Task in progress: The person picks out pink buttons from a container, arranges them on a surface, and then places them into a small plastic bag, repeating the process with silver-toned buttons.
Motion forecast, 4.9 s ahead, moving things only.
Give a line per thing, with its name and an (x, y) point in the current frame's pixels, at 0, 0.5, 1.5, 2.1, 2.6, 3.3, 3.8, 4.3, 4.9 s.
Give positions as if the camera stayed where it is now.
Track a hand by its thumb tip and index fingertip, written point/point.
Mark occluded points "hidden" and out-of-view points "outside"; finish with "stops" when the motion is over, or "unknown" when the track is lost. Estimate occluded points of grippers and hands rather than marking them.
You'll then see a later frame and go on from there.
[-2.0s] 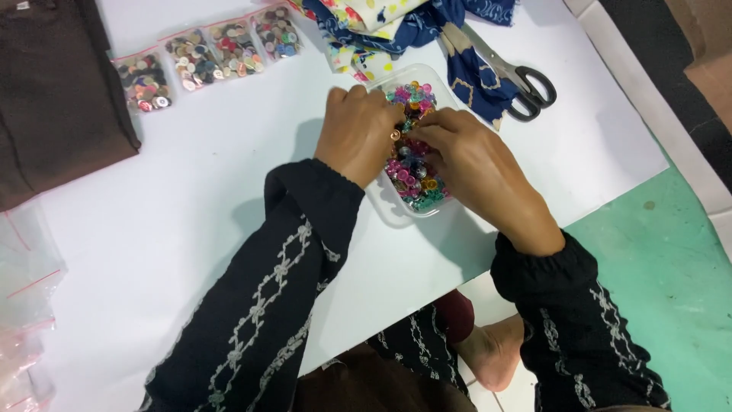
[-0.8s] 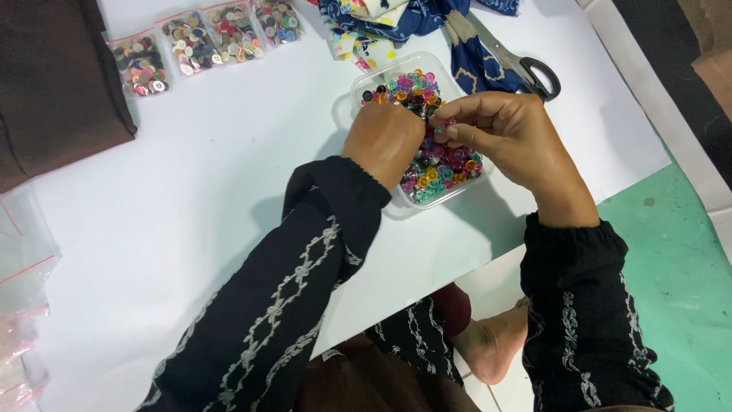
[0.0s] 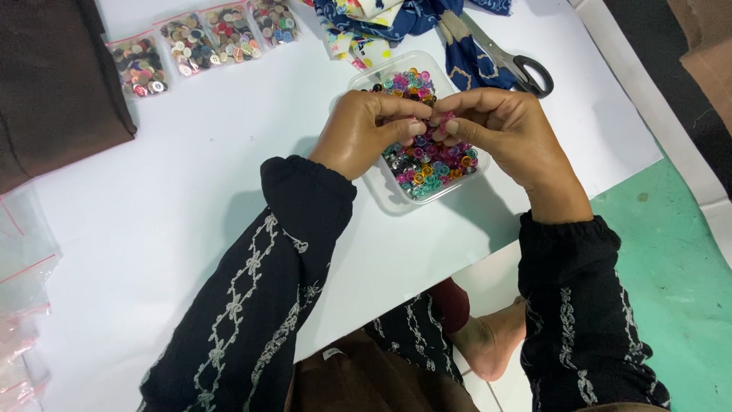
pink button: hidden hidden hidden (409, 121) (415, 109) (425, 99) (407, 91) (401, 101) (413, 107)
pink button: hidden hidden hidden hidden hidden (458, 117) (456, 111) (444, 116) (442, 120)
left hand: (423, 126)/(430, 110) (308, 163)/(314, 145) (421, 175)/(441, 148) (419, 128)/(425, 118) (421, 119)/(435, 99) (437, 108)/(443, 88) (413, 100)/(427, 74) (410, 110)/(421, 81) (421, 112)/(429, 94)
right hand: (441, 129)/(437, 109) (334, 202)/(312, 195) (459, 165)/(444, 148) (449, 133)/(437, 121) (423, 153)/(418, 148) (459, 119)/(455, 112) (457, 117)/(455, 106) (447, 119)/(443, 108) (447, 122)/(442, 112)

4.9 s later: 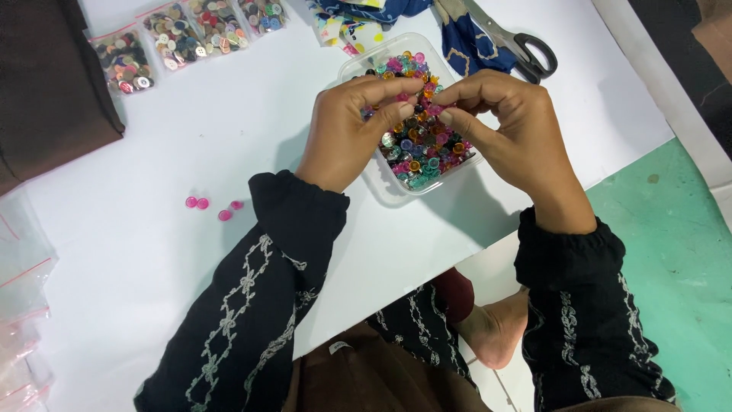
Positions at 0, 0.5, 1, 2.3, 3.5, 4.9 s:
pink button: (404, 97) hidden hidden hidden (197, 201) (201, 197)
pink button: (435, 110) (455, 106) (450, 121) (457, 122) (208, 207) (205, 197)
left hand: (412, 102)/(420, 82) (428, 115)/(437, 105) (373, 116)/(389, 145) (440, 123)/(447, 104) (186, 207)/(186, 191) (214, 230)/(186, 178)
right hand: (440, 112)/(434, 102) (455, 109)/(453, 100) (451, 124)/(445, 114) (460, 123)/(457, 116) (218, 207)/(200, 208) (238, 188)/(229, 188)

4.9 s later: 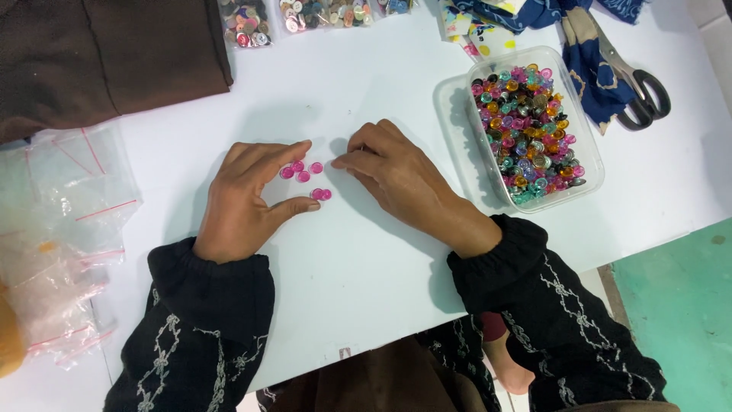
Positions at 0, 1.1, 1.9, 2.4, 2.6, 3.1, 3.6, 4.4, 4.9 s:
pink button: (287, 173) (287, 173) (287, 173) (287, 173) (287, 173) (285, 172) (283, 172) (308, 149) (298, 154)
pink button: (326, 195) (335, 166) (323, 171) stops
pink button: (299, 167) (299, 167) (299, 167) (299, 167) (299, 167) (299, 167) (297, 168) (319, 151) (306, 161)
pink button: (317, 168) (344, 165) (342, 163) (350, 159) (348, 157) hidden hidden (345, 156) (332, 149)
pink button: hidden hidden (330, 156) (330, 156) (330, 156) hidden hidden (327, 152) (312, 154)
left hand: (314, 204)/(308, 146) (311, 198)/(306, 148) (310, 196)/(305, 146) (310, 195)/(303, 146) (309, 197)/(301, 146) (287, 176)/(280, 135) (289, 175)/(289, 152) (311, 153)/(315, 136) (317, 205)/(286, 134)
right hand: (349, 165)/(340, 164) (340, 173)/(327, 156) (353, 166)/(340, 156) (350, 158)/(345, 157) (340, 166)/(331, 152) (324, 181)/(305, 171) (316, 178)/(311, 178) (353, 160)/(341, 147) (337, 149)/(327, 145)

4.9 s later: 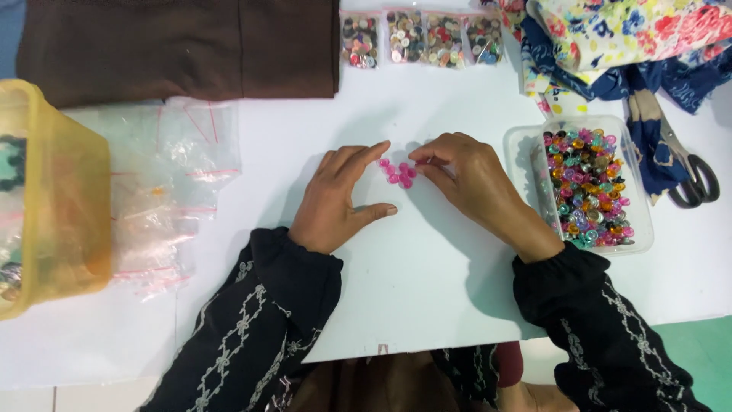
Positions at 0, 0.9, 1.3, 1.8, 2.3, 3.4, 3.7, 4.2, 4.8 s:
pink button: (392, 179) (392, 179) (392, 179) (392, 179) (392, 179) (392, 179) (397, 174) (405, 170) (413, 166)
pink button: (406, 184) (406, 184) (406, 184) (406, 184) (406, 184) (415, 176) (419, 175) (425, 172) (431, 170)
pink button: (404, 177) (404, 177) (404, 177) (404, 177) (413, 164) hidden hidden hidden (422, 162)
pink button: (419, 165) (425, 165) (430, 161) stops
left hand: (391, 209)/(387, 144) (383, 197)/(380, 142) (382, 198)/(380, 143) (383, 199)/(380, 143) (382, 198)/(381, 144) (381, 199)/(382, 144) (380, 198)/(380, 142) (381, 199)/(381, 144) (377, 169)/(383, 151)
right hand: (422, 166)/(414, 160) (417, 168)/(414, 165) (424, 163)/(420, 157) (422, 163)/(414, 160) (410, 172)/(408, 170) (411, 171)/(410, 167) (397, 180)/(398, 175) (401, 177)/(390, 168) (426, 177)/(423, 142)

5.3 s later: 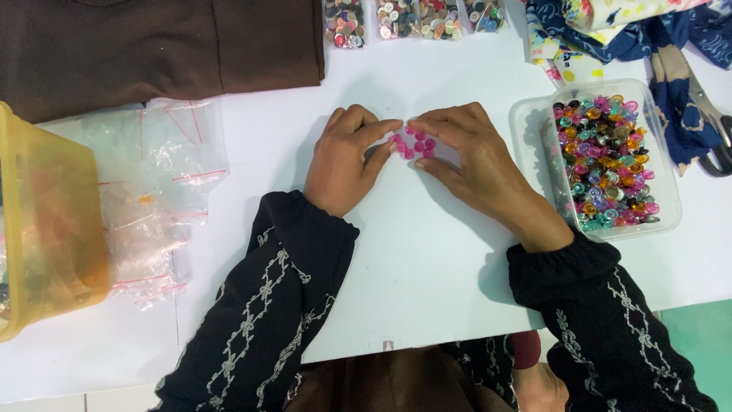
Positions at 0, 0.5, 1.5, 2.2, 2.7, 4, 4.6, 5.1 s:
small clear zip bag: hidden hidden hidden (147, 190) (156, 179) (372, 166) (367, 178) (363, 177)
pink button: (430, 143) (435, 139) (447, 145) stops
left hand: (392, 143)/(400, 127) (403, 156)/(402, 132) (410, 204)/(399, 159) (177, 177)/(132, 139) (148, 177)/(109, 139) (366, 156)/(373, 157) (377, 174)/(361, 170) (388, 190)/(379, 134)
right hand: (421, 158)/(411, 124) (427, 153)/(411, 125) (398, 168)/(394, 141) (194, 191)/(138, 159) (173, 158)/(162, 153) (390, 159)/(386, 151) (377, 181)/(373, 168) (380, 189)/(377, 180)

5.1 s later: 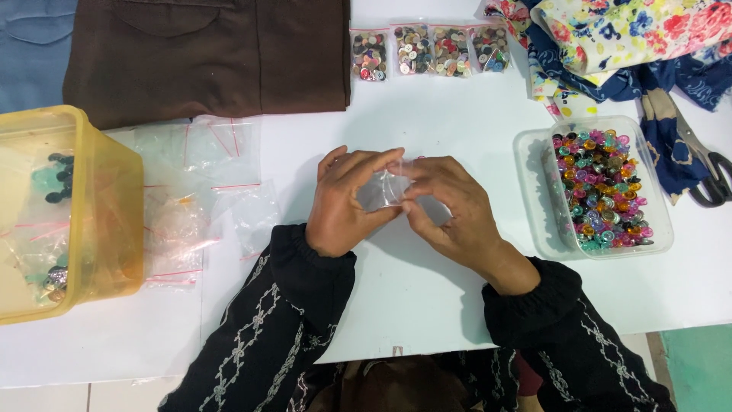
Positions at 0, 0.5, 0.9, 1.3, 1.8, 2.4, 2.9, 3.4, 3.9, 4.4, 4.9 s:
small clear zip bag: (387, 190) (385, 190) (386, 190) (361, 162) (375, 168) (379, 173) (376, 177) (371, 163) (377, 167) (386, 184) (372, 163)
pink button: (458, 168) (458, 168) (458, 168) (458, 168) (458, 170) (436, 164) hidden hidden hidden hidden hidden
left hand: (405, 204)/(401, 154) (398, 192)/(398, 158) (398, 190)/(398, 163) (385, 170)/(373, 139) (396, 180)/(384, 144) (401, 186)/(390, 149) (400, 188)/(396, 156) (391, 176)/(381, 141) (396, 181)/(386, 144) (417, 203)/(407, 163) (390, 176)/(381, 141)
right hand: (401, 201)/(399, 193) (393, 207)/(378, 183) (394, 211)/(387, 180) (447, 163)/(438, 130) (455, 175)/(448, 161) (435, 172)/(430, 160) (391, 167)/(375, 147) (432, 176)/(424, 151) (429, 166)/(423, 156) (403, 181)/(398, 164) (417, 169)/(405, 144)

